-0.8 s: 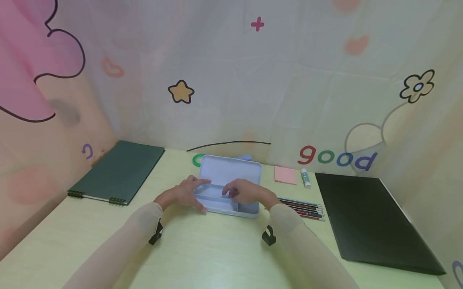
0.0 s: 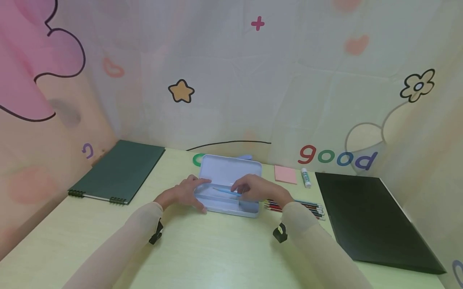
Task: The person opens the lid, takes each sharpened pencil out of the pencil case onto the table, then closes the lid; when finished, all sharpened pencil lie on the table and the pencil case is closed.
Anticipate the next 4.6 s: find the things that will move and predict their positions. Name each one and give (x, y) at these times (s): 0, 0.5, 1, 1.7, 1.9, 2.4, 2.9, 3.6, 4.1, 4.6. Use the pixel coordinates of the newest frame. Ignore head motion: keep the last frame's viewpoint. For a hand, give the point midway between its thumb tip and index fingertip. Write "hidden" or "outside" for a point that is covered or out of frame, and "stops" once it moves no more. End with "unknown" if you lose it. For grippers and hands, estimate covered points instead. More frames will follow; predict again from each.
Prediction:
light blue pencil: (234, 193) (252, 195) (268, 204) (288, 211) (288, 213) (289, 215) (288, 214) (299, 216) stops
right hand: (238, 192) (252, 193) (263, 197) (282, 205) (286, 208) (289, 210) (290, 208) (281, 191) (261, 162) (266, 159)

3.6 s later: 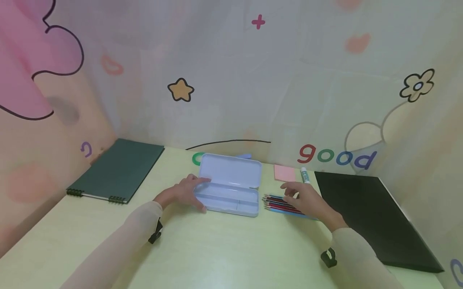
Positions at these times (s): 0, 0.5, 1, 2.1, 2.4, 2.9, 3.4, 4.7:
lavender pencil case: (229, 186) (229, 186) (229, 187) (226, 198) stops
left hand: (213, 190) (213, 191) (213, 190) (200, 173) (219, 184) (221, 191) stops
right hand: (280, 190) (261, 161) (266, 158) (254, 191) (250, 195) (245, 196) stops

